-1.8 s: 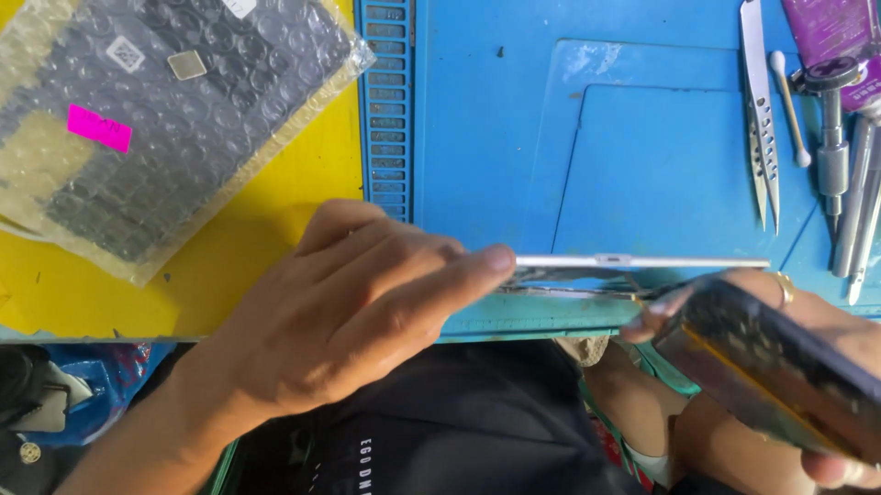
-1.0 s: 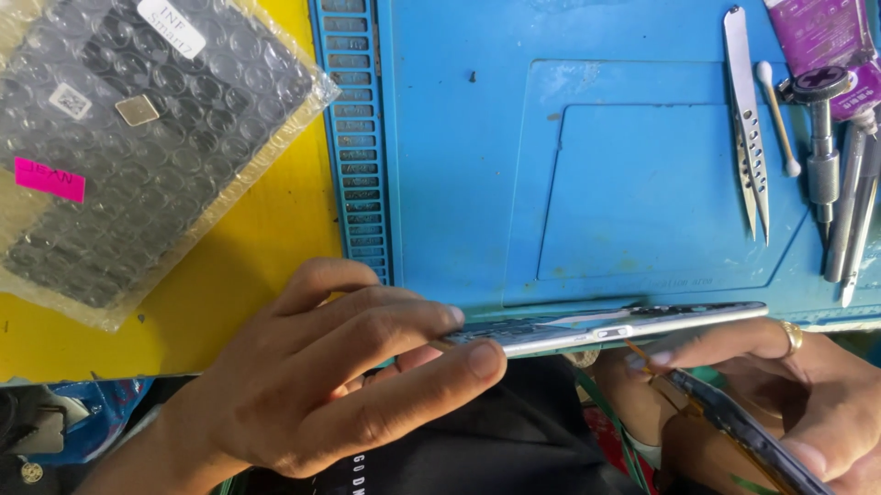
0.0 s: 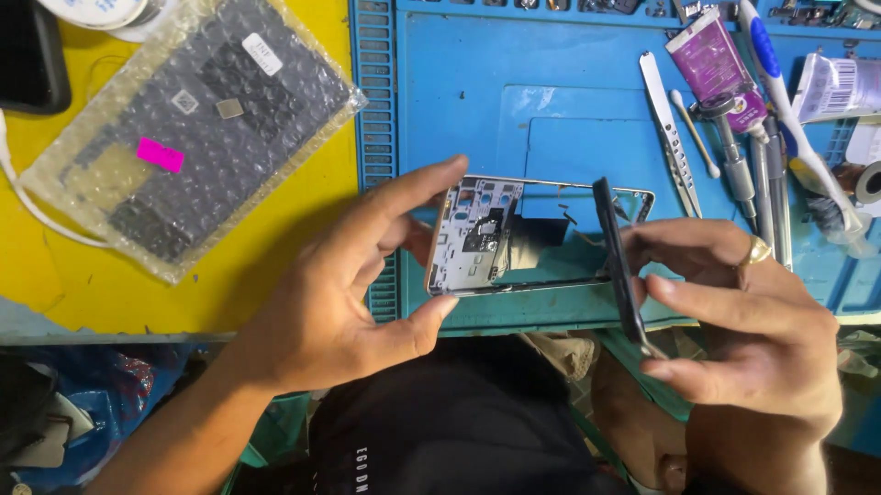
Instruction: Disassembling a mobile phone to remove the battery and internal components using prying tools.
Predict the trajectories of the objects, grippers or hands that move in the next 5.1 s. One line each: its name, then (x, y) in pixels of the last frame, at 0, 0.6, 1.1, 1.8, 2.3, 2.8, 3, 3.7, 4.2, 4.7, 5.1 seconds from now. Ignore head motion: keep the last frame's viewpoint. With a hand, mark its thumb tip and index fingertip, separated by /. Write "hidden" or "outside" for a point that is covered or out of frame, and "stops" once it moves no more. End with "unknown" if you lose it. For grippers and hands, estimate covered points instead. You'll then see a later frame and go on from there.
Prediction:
black-screen smartphone body: (622, 268) (615, 221) (604, 224) (552, 203) (544, 203) (550, 202) (553, 202) (553, 202) (545, 200) (547, 195) (536, 196)
silver phone back housing: (540, 237) (521, 235) (496, 223) (439, 216) (422, 219) (428, 223) (428, 226) (416, 216) stops
left hand: (449, 306)/(451, 171) (453, 293)/(461, 141) (443, 277)/(438, 126) (449, 281)/(449, 126) (429, 268)/(456, 122) (427, 264)/(417, 142) (419, 258)/(417, 169) (465, 263)/(451, 285) (450, 269)/(416, 285) (457, 265)/(437, 287) (453, 262)/(446, 283)
right hand: (648, 371)/(656, 287) (624, 317)/(646, 242) (600, 312)/(627, 252) (558, 274)/(562, 231) (558, 276)/(550, 226) (558, 276)/(561, 227) (555, 277)/(561, 227) (537, 266)/(557, 224) (523, 266)/(550, 225) (528, 269)/(556, 221) (522, 266)/(545, 217)

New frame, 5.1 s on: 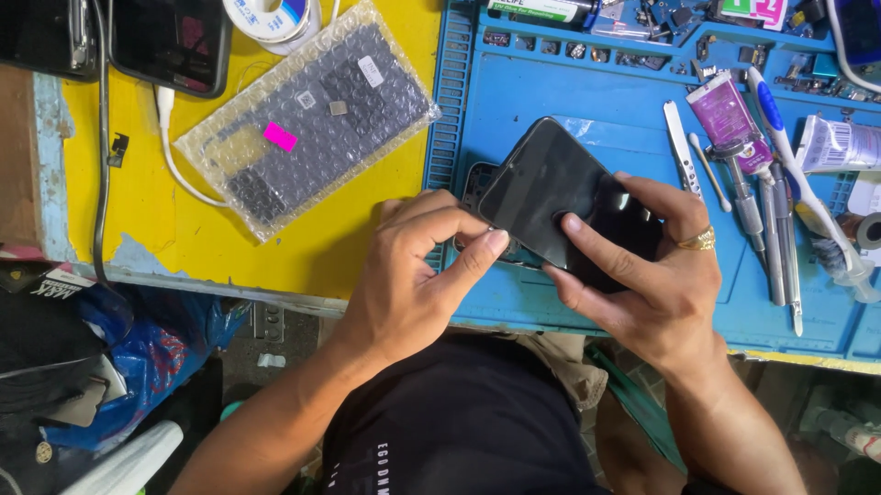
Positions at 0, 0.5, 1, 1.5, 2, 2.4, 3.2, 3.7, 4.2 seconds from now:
black-screen smartphone body: (570, 203) (564, 199) (586, 186) (578, 200) (593, 207) (596, 212) (591, 209) stops
silver phone back housing: (480, 188) (480, 188) (480, 188) (480, 188) (480, 188) (502, 202) (505, 194) (503, 202) (503, 202)
SIM card tray: (494, 232) (486, 233) (488, 228) (344, 106) stops
left hand: (501, 238)/(491, 260) (488, 243)/(482, 266) (471, 249)/(464, 279) (311, 122)/(275, 169) (465, 202)/(447, 212) (478, 203)/(480, 147) (496, 193)/(537, 161) (497, 188)/(539, 158) (500, 186)/(538, 155)
right hand: (552, 264)/(577, 220) (546, 262)/(569, 217) (565, 248)/(591, 204) (572, 266)/(585, 218) (581, 272)/(602, 228) (584, 274)/(605, 233) (577, 267)/(596, 228) (585, 271)/(595, 222) (583, 270)/(588, 221)

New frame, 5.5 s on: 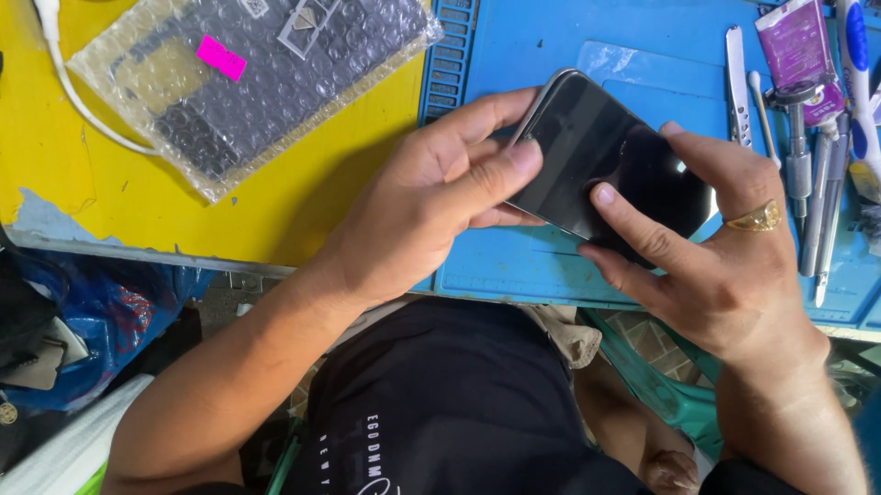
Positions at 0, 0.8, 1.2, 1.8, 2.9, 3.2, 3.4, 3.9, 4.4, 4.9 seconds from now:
black-screen smartphone body: (613, 165) (622, 183) (611, 196) (676, 147) (483, 425) (468, 417) (473, 422) (490, 432) (522, 404) (533, 407)
silver phone back housing: (537, 117) (557, 126) (564, 135) (632, 91) (484, 415) (469, 402) (473, 408) (490, 418) (523, 390) (533, 394)
left hand: (530, 151)/(569, 95) (538, 172)/(573, 62) (531, 180)/(570, 62) (579, 213)/(599, 154) (460, 442)/(480, 390) (413, 436)/(442, 385) (415, 438)/(446, 395) (449, 445)/(475, 404) (477, 435)/(508, 378) (476, 423)/(504, 382)
right hand: (592, 239)/(603, 189) (627, 180)/(662, 74) (591, 164)/(568, 114) (830, 49)/outside (523, 437)/(511, 413) (529, 431)/(526, 401) (532, 435)/(528, 402) (501, 453)/(502, 408) (554, 414)/(558, 379) (568, 414)/(571, 375)

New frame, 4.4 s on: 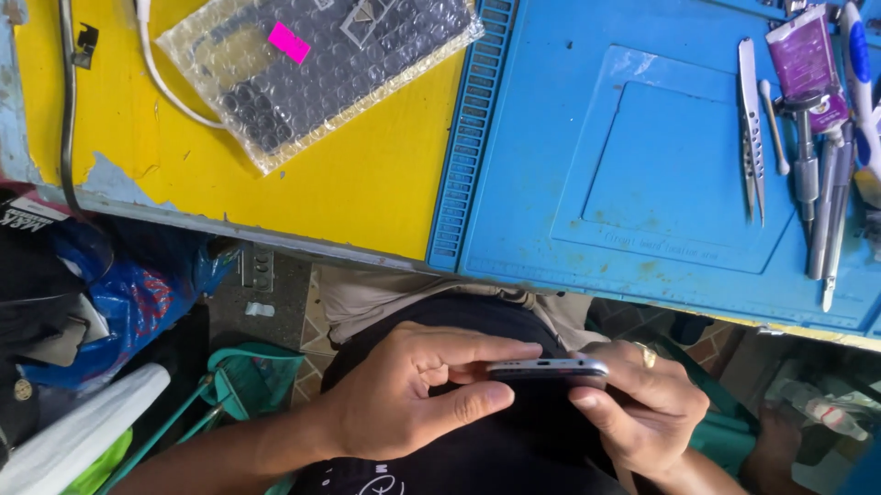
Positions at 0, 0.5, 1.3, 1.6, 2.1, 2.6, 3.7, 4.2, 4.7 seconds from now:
black-screen smartphone body: (548, 380) (558, 382) (496, 378) (499, 380) (497, 379) (493, 379) (591, 405) (598, 396) (633, 408)
silver phone back housing: (548, 367) (557, 372) (496, 364) (499, 366) (498, 367) (493, 368) (591, 398) (598, 389) (633, 401)
left hand: (509, 398)/(537, 350) (507, 387)/(534, 352) (533, 386)/(534, 365) (536, 391)/(539, 372) (532, 388)/(537, 372) (530, 385)/(530, 372) (545, 418)/(568, 381) (559, 413)/(578, 374) (580, 427)/(610, 392)
right hand: (576, 394)/(580, 363) (589, 396)/(592, 360) (519, 397)/(521, 351) (523, 401)/(524, 358) (524, 401)/(527, 355) (523, 399)/(524, 356) (576, 420)/(578, 378) (584, 408)/(584, 374) (579, 417)/(614, 395)

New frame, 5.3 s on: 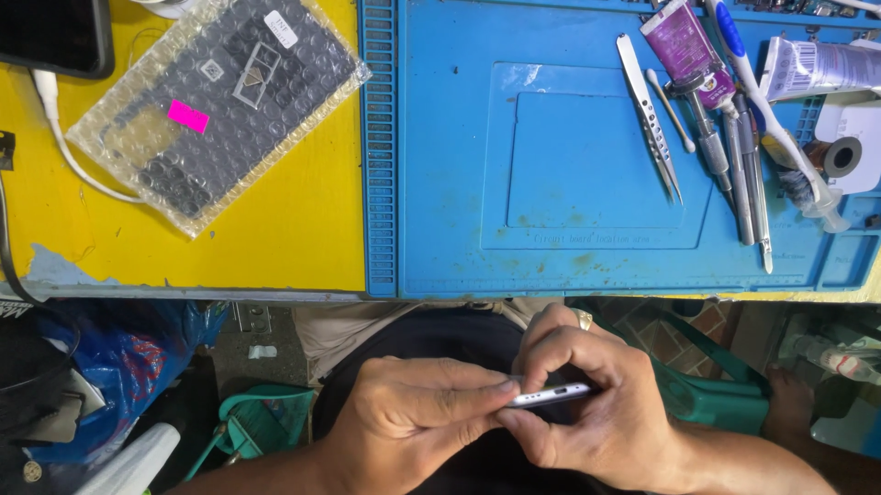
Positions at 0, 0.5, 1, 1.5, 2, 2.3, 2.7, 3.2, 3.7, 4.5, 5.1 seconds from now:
black-screen smartphone body: (551, 399) (510, 390) (507, 389) (464, 373) (463, 382) (463, 381) (459, 382) (417, 367) (390, 376) (386, 360) (560, 193)
silver phone back housing: (551, 393) (510, 383) (512, 382) (464, 365) (462, 375) (469, 377) (469, 379) (417, 356) (398, 365) (390, 347) (567, 160)
left hand: (502, 425)/(515, 390) (488, 406)/(494, 373) (491, 400)/(496, 379) (455, 385)/(452, 362) (472, 394)/(477, 367) (471, 393)/(480, 371) (466, 390)/(475, 370) (405, 375)/(401, 348) (424, 392)/(434, 362) (414, 368)/(419, 351) (453, 179)/(444, 136)
right hand: (499, 414)/(528, 393) (511, 408)/(504, 361) (509, 407)/(499, 373) (502, 390)/(494, 349) (496, 400)/(502, 359) (495, 394)/(500, 366) (487, 394)/(495, 366) (459, 403)/(451, 343) (435, 399)/(431, 360) (438, 399)/(424, 340) (648, 233)/(640, 215)

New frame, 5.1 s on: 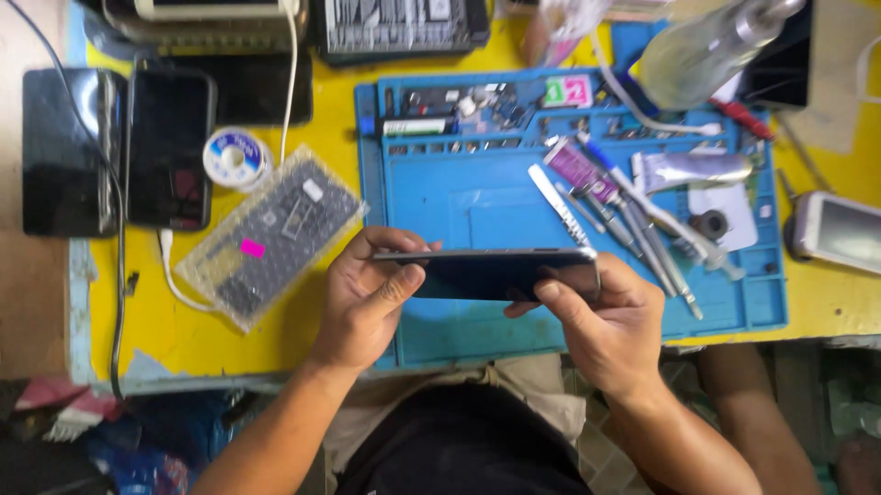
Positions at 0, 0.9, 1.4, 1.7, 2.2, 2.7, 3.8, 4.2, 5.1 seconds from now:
black-screen smartphone body: (485, 275) (501, 277) (502, 283) (505, 282) (506, 283) (504, 283) (468, 264) (470, 290) (461, 290)
silver phone back housing: (485, 254) (502, 271) (503, 277) (506, 278) (506, 279) (505, 277) (468, 260) (473, 285) (464, 285)
left hand: (415, 274)/(408, 250) (490, 280)/(499, 259) (484, 281)/(494, 259) (487, 284)/(503, 261) (485, 286)/(499, 268) (493, 291)/(497, 267) (464, 274)/(445, 248) (485, 299)/(480, 276) (477, 290)/(471, 280)
right hand: (544, 293)/(543, 283) (511, 313)/(511, 254) (510, 320)/(517, 258) (513, 313)/(520, 263) (516, 310)/(520, 266) (517, 309)/(521, 266) (504, 301)/(510, 242) (485, 297)/(481, 264) (473, 299)/(473, 253)

